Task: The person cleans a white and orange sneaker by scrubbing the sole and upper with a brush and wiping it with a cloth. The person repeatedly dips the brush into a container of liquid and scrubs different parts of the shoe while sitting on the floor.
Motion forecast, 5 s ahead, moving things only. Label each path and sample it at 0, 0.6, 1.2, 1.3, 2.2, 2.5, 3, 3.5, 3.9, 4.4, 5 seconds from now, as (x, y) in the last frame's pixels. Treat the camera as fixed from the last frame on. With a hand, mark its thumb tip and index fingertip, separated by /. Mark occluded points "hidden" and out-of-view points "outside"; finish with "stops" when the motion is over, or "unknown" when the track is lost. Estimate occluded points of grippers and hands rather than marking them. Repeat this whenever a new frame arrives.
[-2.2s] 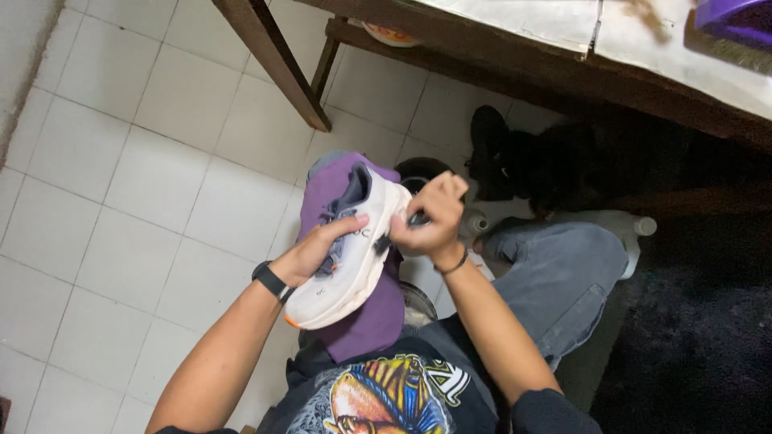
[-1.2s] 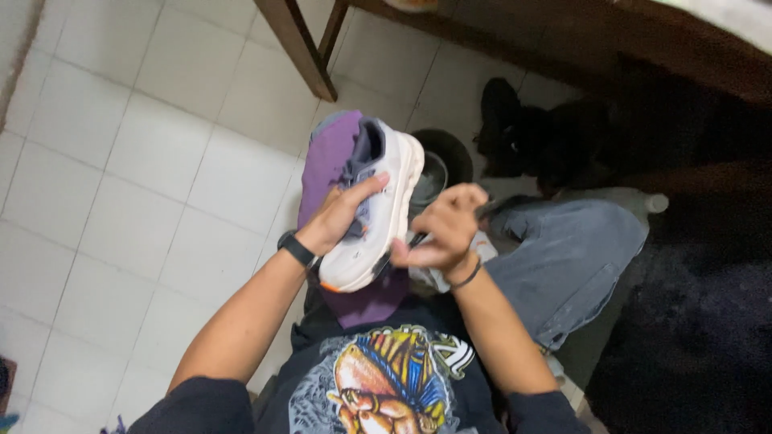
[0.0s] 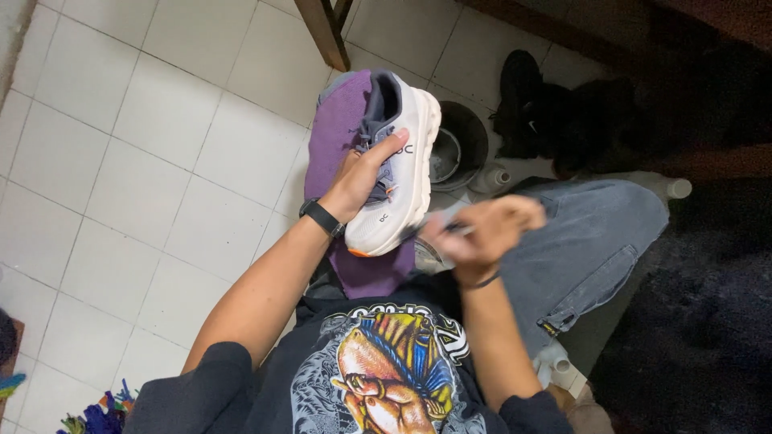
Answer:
white and orange sneaker: (393, 166) (386, 172) (360, 188) (362, 184) (367, 187) (365, 191) (366, 189) (372, 185) (377, 182) (379, 183) (374, 188)
small black brush: (444, 228) (424, 228) (435, 171) (431, 174) (474, 134) (469, 142) (467, 131) (468, 119) (458, 120) (458, 116) (461, 127)
left hand: (426, 132)/(404, 142) (414, 138)/(400, 148) (380, 172)/(374, 181) (378, 170)/(376, 175) (386, 172)/(378, 184) (386, 176)/(372, 191) (387, 170)/(381, 175) (395, 168)/(389, 178) (408, 158)/(403, 165) (407, 163)/(404, 169) (401, 161)/(402, 158)
right hand: (433, 222)/(460, 215) (397, 217)/(426, 228) (417, 152)/(439, 170) (413, 159)/(437, 174) (460, 112)/(484, 131) (451, 123)/(478, 141) (454, 108)/(473, 131) (453, 99)/(470, 121) (442, 101)/(457, 120) (441, 96)/(459, 116) (443, 107)/(457, 127)

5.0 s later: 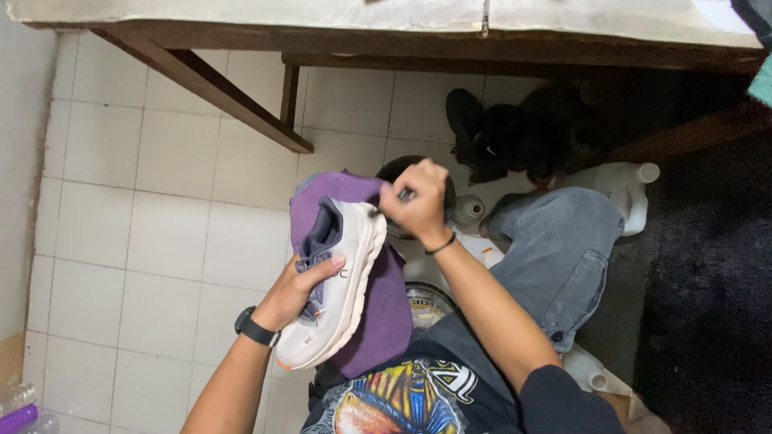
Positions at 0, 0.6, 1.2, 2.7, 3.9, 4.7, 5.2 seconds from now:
white and orange sneaker: (333, 283) (329, 274) (324, 271) (325, 278) (331, 276) stops
small black brush: (402, 198) (394, 198) (404, 187) (400, 210) (395, 225) (411, 186) (406, 196)
left hand: (348, 254)/(354, 245) (342, 254)/(345, 247) (336, 246)/(344, 239) (338, 250)/(344, 240) (343, 261)/(346, 264) stops
right hand: (380, 186)/(398, 199) (372, 184)/(393, 198) (388, 175)/(405, 189) (380, 195)/(402, 209) (374, 211)/(402, 219) (390, 174)/(414, 186) (386, 182)/(409, 196)

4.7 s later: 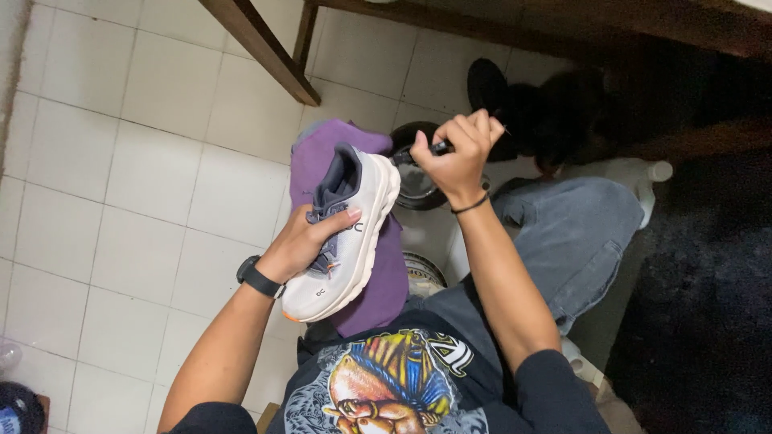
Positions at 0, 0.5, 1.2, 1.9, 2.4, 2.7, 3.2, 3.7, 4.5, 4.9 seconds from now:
white and orange sneaker: (344, 234) (346, 232) (345, 228) (344, 229) (343, 232) (344, 230) (346, 231) (355, 206) (377, 188) (374, 190)
small black brush: (438, 149) (431, 160) (425, 177) (398, 227) (395, 233) (397, 227) (394, 244) (423, 244) (444, 208) (418, 251)
left hand: (358, 220)/(354, 230) (363, 215)/(358, 228) (361, 207)/(365, 204) (356, 217)/(357, 210) (354, 217)/(353, 218) (356, 218)/(355, 222) (362, 219)/(355, 218) (375, 176)/(361, 179) (402, 162)/(386, 170) (401, 160)/(388, 170)
right hand: (418, 133)/(441, 151) (413, 142)/(434, 160) (398, 172)/(419, 187) (377, 217)/(402, 224) (372, 225)/(399, 226) (378, 217)/(400, 224) (372, 234)/(397, 236) (400, 242)/(424, 238) (426, 190)/(450, 203) (396, 241)/(424, 246)

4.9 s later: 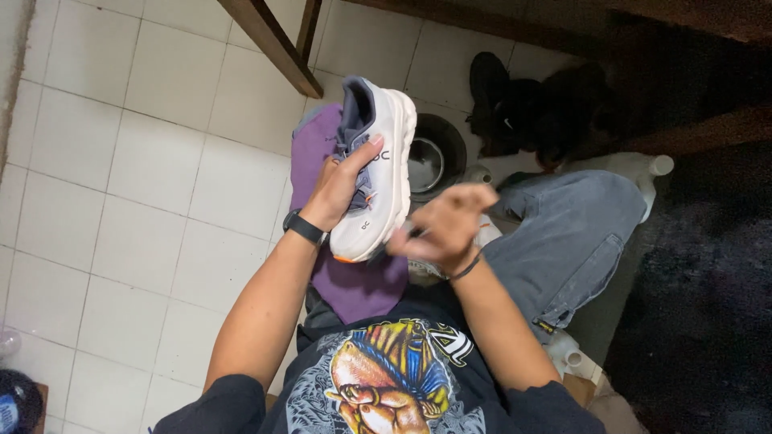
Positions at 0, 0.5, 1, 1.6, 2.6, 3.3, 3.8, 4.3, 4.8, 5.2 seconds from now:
white and orange sneaker: (374, 171) (394, 162) (450, 156) (432, 159) (401, 135) (404, 139) (403, 160) (300, 121) (328, 138) (395, 194)
small black brush: (416, 234) (411, 247) (470, 245) (497, 217) hidden hidden hidden hidden hidden hidden
green cloth: hidden hidden hidden outside outside outside (444, 166) (415, 235) (408, 224) (455, 190)
left hand: (402, 139)/(388, 153) (422, 134)/(402, 151) (478, 129)/(459, 149) (453, 117)/(443, 135) (387, 95)/(409, 77) (386, 117)/(397, 80) (426, 163)/(407, 137) (268, 113)/(282, 82) (342, 153)/(307, 133) (407, 204)/(396, 199)
right hand: (395, 224)/(423, 230) (397, 235)/(425, 242) (462, 226)/(481, 243) (491, 193)/(506, 213) outside outside (465, 155)/(467, 114) (446, 226)/(433, 190) (402, 236)/(409, 223) (445, 177)/(450, 164)

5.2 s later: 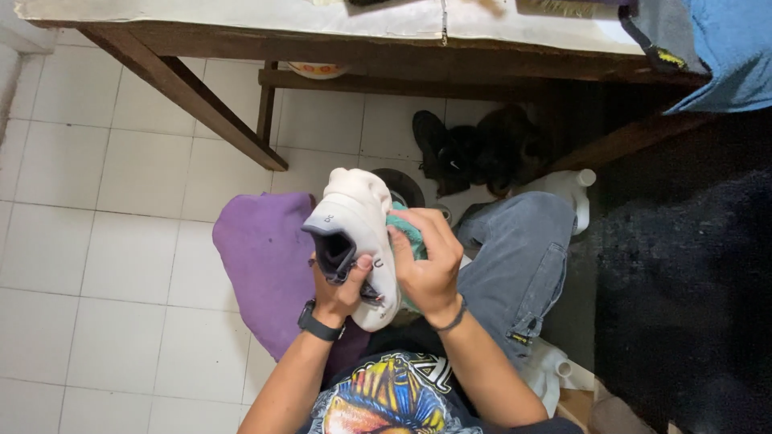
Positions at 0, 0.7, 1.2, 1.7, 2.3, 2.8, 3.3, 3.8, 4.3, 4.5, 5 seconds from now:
white and orange sneaker: (357, 245) (375, 263) (362, 257) (361, 266) (369, 270) (302, 235) (321, 234) (286, 210) (313, 219) (336, 231) (414, 259)
green cloth: (408, 231) (420, 217) (398, 227) (438, 212) (432, 211) (407, 269) (385, 258) (366, 239) (380, 252) (395, 239) (456, 212)
left hand: (368, 251)/(359, 249) (394, 280)/(369, 272) (379, 271)/(359, 265) (374, 292)/(351, 271) (369, 270)/(360, 277) (295, 229)/(299, 213) (325, 246)/(315, 229) (298, 225)/(286, 211) (284, 199)/(304, 186) (308, 196)/(327, 190) (406, 312)/(412, 226)
right hand: (391, 222)/(393, 212) (408, 210)/(407, 194) (399, 269)/(398, 226) (469, 179)/(447, 166) (451, 213)/(448, 191) (417, 262)/(412, 264) (377, 268)/(364, 257) (370, 268)/(363, 225) (393, 275)/(376, 241) (403, 227)/(392, 232) (483, 196)/(454, 203)

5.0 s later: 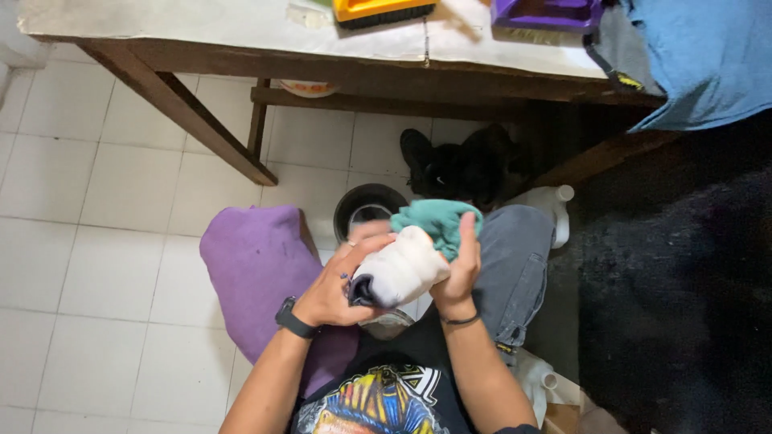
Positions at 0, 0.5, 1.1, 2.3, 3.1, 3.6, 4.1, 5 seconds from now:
white and orange sneaker: (398, 268) (396, 263) (412, 296) (421, 182) (374, 194) (351, 226) (341, 248) (343, 255)
small black brush: hidden hidden hidden outside outside (480, 93) (415, 218) (423, 234)
green cloth: (439, 223) (457, 258) (458, 230) outside stops
left hand: (390, 319)/(396, 235) (416, 324)/(387, 292) (410, 362)/(400, 309) (457, 222)/(412, 138) (418, 227)/(328, 140) (384, 248)/(321, 191) (378, 270)/(341, 212) (381, 276)/(348, 230)
right hand: (463, 206)/(437, 214) (479, 257)/(455, 231) (488, 213)/(466, 221) outside outside outside (419, 199)/(422, 199) (412, 213)/(437, 232)

